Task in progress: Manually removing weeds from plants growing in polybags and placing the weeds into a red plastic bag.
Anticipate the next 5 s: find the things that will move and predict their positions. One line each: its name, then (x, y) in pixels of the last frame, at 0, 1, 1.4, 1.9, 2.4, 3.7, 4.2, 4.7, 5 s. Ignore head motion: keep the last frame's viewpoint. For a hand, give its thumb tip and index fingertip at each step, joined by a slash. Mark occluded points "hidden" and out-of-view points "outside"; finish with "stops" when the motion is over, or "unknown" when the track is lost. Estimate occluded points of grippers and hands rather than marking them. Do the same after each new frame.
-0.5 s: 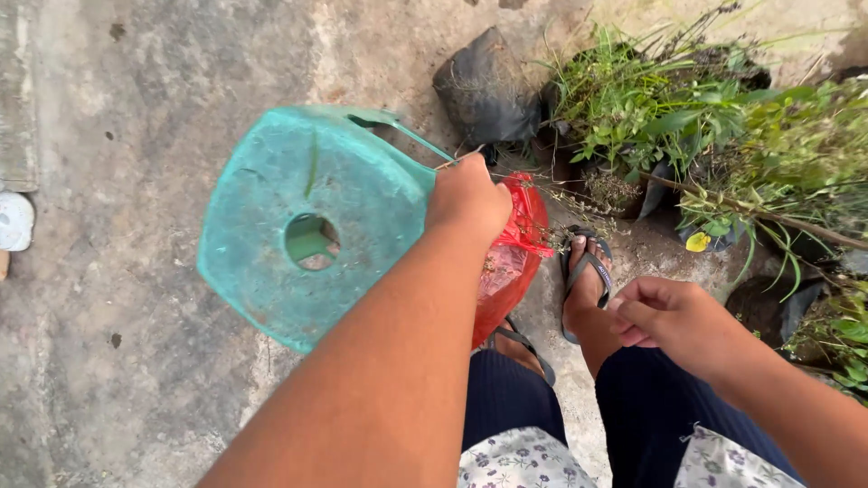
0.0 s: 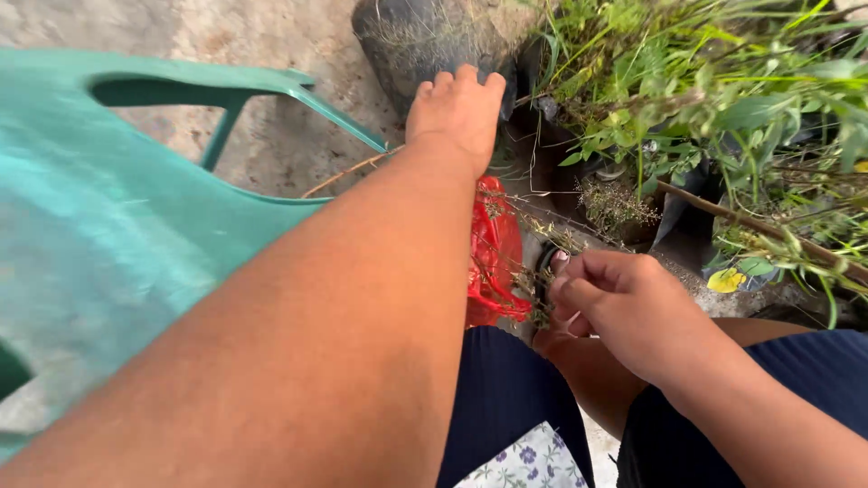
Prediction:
black polybag with soil and weeds: (434, 47) (494, 61) (427, 51) (515, 7) outside outside hidden hidden hidden
dry branching plant stem: (346, 172) (349, 127) (350, 107) (473, 117) (500, 104) (708, 192) hidden hidden outside
left hand: (475, 126)/(488, 91) (469, 63)/(472, 59) (465, 62)/(462, 50) (469, 46)/(453, 28) outside outside unknown
right hand: (563, 291)/(562, 313) (559, 338)/(574, 345) (594, 383)/(605, 375) (680, 379)/(666, 394) (811, 356)/(776, 364) outside unknown

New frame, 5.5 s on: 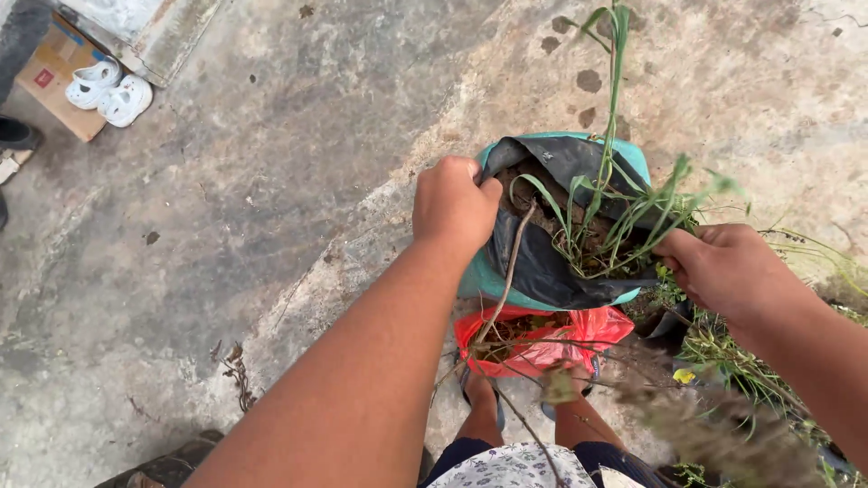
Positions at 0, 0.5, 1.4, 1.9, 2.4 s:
black polybag with soil and weeds: (563, 224) (560, 226) (597, 198) stops
dry branching plant stem: (499, 309) (491, 307) (553, 331) (634, 265) (681, 273)
left hand: (495, 184)/(482, 187) (494, 194)/(475, 206) (613, 415)/(609, 392) (685, 424)/(663, 398) (644, 303)/(601, 278)
right hand: (666, 241)/(677, 278) (668, 253)/(674, 287) (580, 271)/(609, 281) (630, 225)/(639, 239) (650, 220)/(654, 242)

